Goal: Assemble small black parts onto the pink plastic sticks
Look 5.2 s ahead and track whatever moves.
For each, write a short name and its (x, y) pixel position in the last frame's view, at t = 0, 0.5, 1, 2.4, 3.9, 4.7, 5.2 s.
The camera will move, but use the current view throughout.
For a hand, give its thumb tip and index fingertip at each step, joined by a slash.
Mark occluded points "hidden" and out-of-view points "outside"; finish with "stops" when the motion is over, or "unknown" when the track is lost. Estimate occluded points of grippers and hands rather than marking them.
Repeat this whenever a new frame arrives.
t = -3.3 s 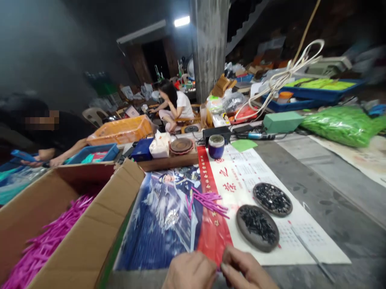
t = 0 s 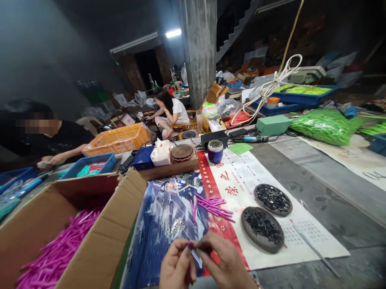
pink plastic stick: (190, 246) (195, 258) (200, 257) (206, 254) (222, 264) (216, 266) (217, 273)
left hand: (189, 245)/(193, 245) (197, 244)/(197, 242) (203, 239)/(203, 240) (203, 259)/(207, 265) (222, 268)/(225, 270) (219, 276)/(220, 275) (220, 278)/(222, 278)
right hand: (200, 248)/(197, 253) (214, 251)/(202, 241) (212, 239)/(211, 241) (208, 253)/(207, 258) (224, 255)/(225, 279) (221, 267)/(215, 273) (219, 258)/(219, 275)

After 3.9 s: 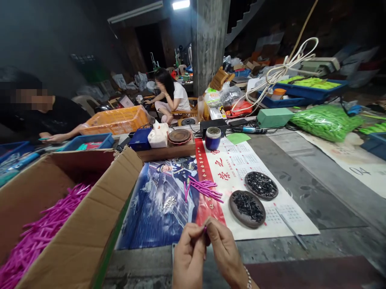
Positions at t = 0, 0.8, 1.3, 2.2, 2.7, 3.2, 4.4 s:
pink plastic stick: (205, 230) (199, 232) (199, 238) (200, 248) (198, 256) hidden (191, 248)
left hand: (204, 233)/(207, 236) (201, 239)/(203, 239) (202, 240)/(203, 242) (198, 253)/(202, 254) (196, 255)/(200, 256) (190, 256)/(194, 258) (186, 255)/(191, 254)
right hand: (208, 223)/(206, 243) (203, 233)/(198, 237) (203, 226)/(201, 240) (196, 246)/(200, 246) (203, 231)/(218, 219) (189, 246)/(195, 266) (193, 251)/(190, 252)

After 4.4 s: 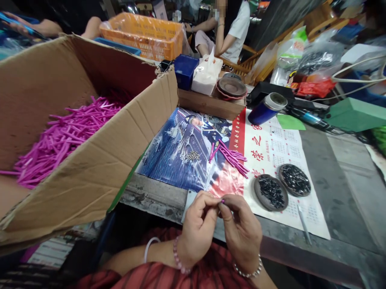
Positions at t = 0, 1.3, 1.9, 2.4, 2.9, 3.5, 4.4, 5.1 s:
pink plastic stick: (222, 201) (220, 191) (235, 199) (236, 198) hidden hidden (238, 198) (234, 207)
left hand: (216, 205)/(223, 207) (225, 189)/(220, 190) (242, 200)/(230, 197) (241, 206)/(228, 201) (240, 206)/(228, 200) (243, 208)/(231, 205) (240, 207)/(229, 202) (235, 212)/(232, 210)
right hand: (222, 204)/(220, 204) (233, 197)/(227, 190) (242, 201)/(239, 200) (240, 202)/(238, 202) (251, 202)/(239, 206) (249, 197)/(232, 212) (250, 206)/(238, 203) (245, 202)/(234, 217)

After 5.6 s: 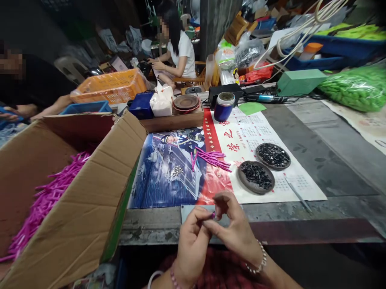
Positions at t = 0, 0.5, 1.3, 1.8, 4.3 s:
pink plastic stick: (213, 216) (211, 212) (209, 206) hidden hidden
left hand: (211, 218)/(213, 218) (205, 219)/(214, 223) (211, 206)/(210, 208) unknown
right hand: (209, 205)/(214, 196) (240, 210)/(239, 206) (218, 213)/(218, 221) (233, 189)/(228, 198) (234, 187)/(234, 179)

